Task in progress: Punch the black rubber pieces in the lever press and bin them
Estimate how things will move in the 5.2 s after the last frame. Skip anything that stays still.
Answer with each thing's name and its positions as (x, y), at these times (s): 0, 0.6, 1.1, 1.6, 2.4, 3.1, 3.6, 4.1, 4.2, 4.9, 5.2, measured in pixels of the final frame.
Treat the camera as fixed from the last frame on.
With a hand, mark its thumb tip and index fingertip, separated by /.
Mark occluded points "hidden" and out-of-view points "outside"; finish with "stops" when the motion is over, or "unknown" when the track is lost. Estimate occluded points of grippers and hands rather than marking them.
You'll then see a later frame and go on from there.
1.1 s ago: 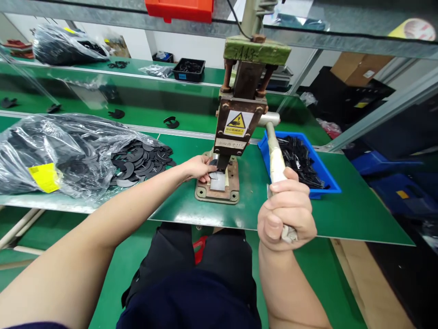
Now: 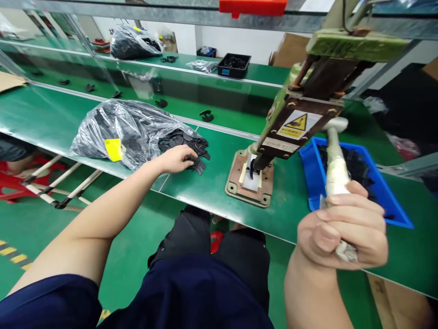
tape-wrapped press lever: (337, 178) (338, 178) (338, 177) (335, 179) (330, 177) (329, 175) (326, 174) outside stops
black crescent rubber piece: (252, 169) (252, 169) (252, 169) (252, 169) (252, 169) (252, 169) (249, 169) (233, 172) (225, 180) (233, 206) (237, 212)
black crescent rubber piece: (198, 165) (198, 165) (197, 162) (219, 164) (243, 162) (242, 164) (242, 169) (227, 171) (220, 179) (227, 210) (230, 212)
left hand: (194, 163)/(197, 158) (198, 171)/(202, 164) (195, 167)/(199, 158) (226, 162)/(219, 162) (252, 166)/(244, 165) (253, 168)/(242, 166) (252, 167)/(245, 170) (241, 168)/(228, 173) (235, 174)/(222, 179) (234, 200)/(222, 204) (240, 202)/(224, 207)
right hand: (323, 229)/(326, 231) (323, 228)/(327, 230) (321, 229)/(328, 229) (330, 230)/(326, 230) (328, 228)/(331, 229) (324, 228)/(335, 233) (329, 225)/(323, 221) (381, 163)/(424, 144) (275, 184)/(288, 173) (237, 212)/(236, 207) (236, 215)/(235, 212)

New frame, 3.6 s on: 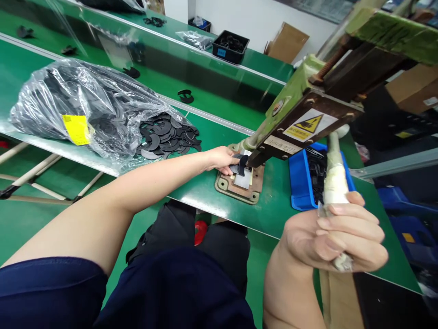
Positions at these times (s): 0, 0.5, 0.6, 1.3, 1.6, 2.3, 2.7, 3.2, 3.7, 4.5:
tape-wrapped press lever: (336, 186) outside stops
black crescent rubber piece: (243, 165) (229, 172) (220, 182) (229, 215) (234, 223) (264, 250) (248, 238) (219, 153) (229, 111) (229, 111)
black crescent rubber piece: (235, 164) (220, 169) (211, 180) (221, 220) (225, 223) (241, 239) (238, 229) (217, 149) (229, 111) (229, 111)
left hand: (244, 163)/(237, 165) (236, 165)/(221, 169) (230, 172)/(214, 176) (227, 200)/(214, 204) (233, 201)/(215, 206) (242, 214)/(226, 214) (245, 215)/(232, 209) (222, 146)/(214, 148) (227, 120)/(226, 119) (216, 179)/(217, 177)
right hand: (335, 240)/(323, 231) (388, 177)/(432, 162) (273, 187)/(286, 175) (229, 211)/(228, 206) (227, 214)/(225, 210) (236, 217)/(238, 212) (229, 215)/(229, 214) (282, 212)/(285, 206) (280, 213)/(280, 208) (326, 187)/(333, 184)

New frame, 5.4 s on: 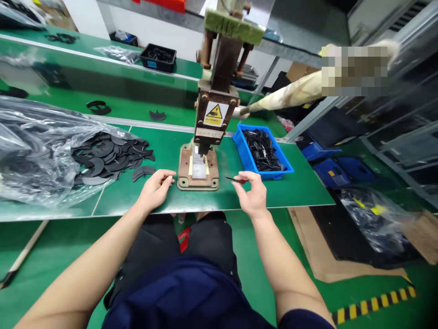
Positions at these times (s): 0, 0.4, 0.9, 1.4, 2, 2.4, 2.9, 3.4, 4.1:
tape-wrapped press lever: (311, 88) (311, 88) (311, 88) (315, 84) (250, 152) stops
thin black strip: (232, 179) (208, 197) (196, 203) (197, 160) (198, 159) (196, 158) (196, 158) (196, 158) hidden
black crescent rubber piece: (143, 172) (143, 172) (143, 172) (143, 172) (143, 172) (143, 168) (148, 168) (179, 163) (194, 153)
left hand: (172, 177)/(175, 175) (171, 177)/(174, 174) (193, 208)/(196, 206) (190, 159)/(195, 158) (191, 162)/(198, 161) (140, 166)/(142, 160) (148, 169)/(149, 167) (176, 167)/(175, 166) (202, 158)/(195, 157)
right hand: (235, 182)/(239, 173) (211, 199)/(216, 186) (202, 206)/(205, 191) (396, 59)/(323, 29) (245, 184)/(247, 190) (241, 186)/(247, 189) (241, 184)/(246, 189) (243, 183)/(245, 189) (246, 185)/(246, 188)

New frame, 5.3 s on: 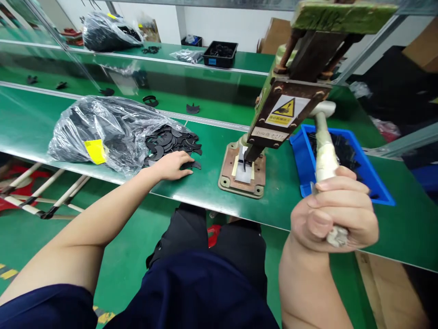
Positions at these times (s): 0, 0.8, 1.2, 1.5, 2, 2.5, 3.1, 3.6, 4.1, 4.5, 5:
tape-wrapped press lever: (326, 163) (314, 162) (315, 160) (316, 162) (317, 161) (316, 158) (316, 159) (317, 159) (375, 125) outside outside
black crescent rubber piece: (245, 163) (245, 163) (245, 163) (245, 163) (245, 163) (245, 163) (245, 163) (244, 163) (236, 166) (235, 199) (242, 210)
black crescent rubber piece: (192, 164) (218, 158) (224, 157) (232, 154) (234, 154) (235, 157) (236, 159) (234, 160) (224, 166) (215, 197) (223, 210)
left hand: (192, 172)/(195, 162) (221, 162)/(220, 152) (231, 160)/(223, 163) (237, 157)/(230, 158) (240, 159)/(231, 158) (241, 160)/(232, 158) (243, 161)/(232, 159) (244, 162)/(235, 162) (237, 163)/(225, 166) (234, 193)/(222, 194) (246, 200)/(231, 205)
right hand: (314, 213)/(315, 216) (314, 211)/(321, 217) (316, 211)/(319, 217) (317, 211)/(318, 218) (320, 212)/(319, 218) stops

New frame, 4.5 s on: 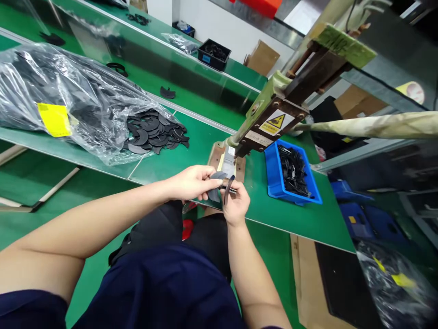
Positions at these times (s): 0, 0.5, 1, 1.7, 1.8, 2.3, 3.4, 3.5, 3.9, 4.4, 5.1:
black crescent rubber piece: (229, 189) (235, 198) (242, 204) (227, 195) (225, 198) (224, 200) (219, 108) (219, 108) (219, 108) (209, 104) (209, 106)
black crescent rubber piece: (216, 185) (224, 196) (229, 199) (217, 193) (218, 196) (219, 199) (219, 108) (219, 108) (219, 108) (209, 104) (209, 106)
left hand: (227, 184)/(214, 185) (237, 190)/(221, 195) (241, 198)/(229, 197) (223, 182)/(215, 180) (224, 185)/(215, 181) (225, 193)/(218, 193) (214, 133)/(211, 140) (213, 140)/(209, 149) (211, 144)/(208, 151) (203, 109)/(202, 102) (203, 116)/(205, 110)
right hand: (220, 188)/(223, 186) (227, 198)/(228, 195) (230, 199)/(232, 197) (224, 198)/(223, 194) (223, 199)/(223, 195) (222, 202)/(222, 197) (258, 197)/(251, 193) (267, 197)/(259, 193) (292, 179)/(295, 180) (289, 184)/(288, 183) (296, 183)/(295, 181)

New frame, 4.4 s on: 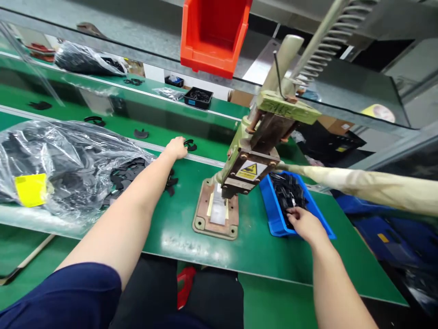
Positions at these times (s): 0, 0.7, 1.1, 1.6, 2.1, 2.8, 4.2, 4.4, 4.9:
tape-wrapped press lever: (363, 186) (363, 186) (363, 186) (363, 186) (363, 186) (363, 186) (281, 215) stops
thin black strip: (291, 213) (295, 213) (304, 215) (234, 275) (223, 289) (208, 247) (218, 208) stops
black crescent rubber piece: hidden hidden hidden hidden hidden hidden (166, 180) (168, 181) (188, 184)
left hand: (187, 148)/(185, 141) (188, 154)/(190, 147) (194, 151)/(194, 149) (219, 270)/(225, 253) (213, 287)/(220, 271) (211, 245)/(211, 233) (163, 182)/(167, 175) (167, 184)/(171, 175) (188, 185)/(184, 184)
right hand: (288, 215)/(287, 213) (294, 215)/(293, 212) (300, 218)/(304, 209) (235, 268)/(253, 257) (225, 279)/(243, 264) (244, 259)/(251, 241) (280, 280)/(267, 265) (281, 279)/(268, 265) (284, 280)/(269, 266)

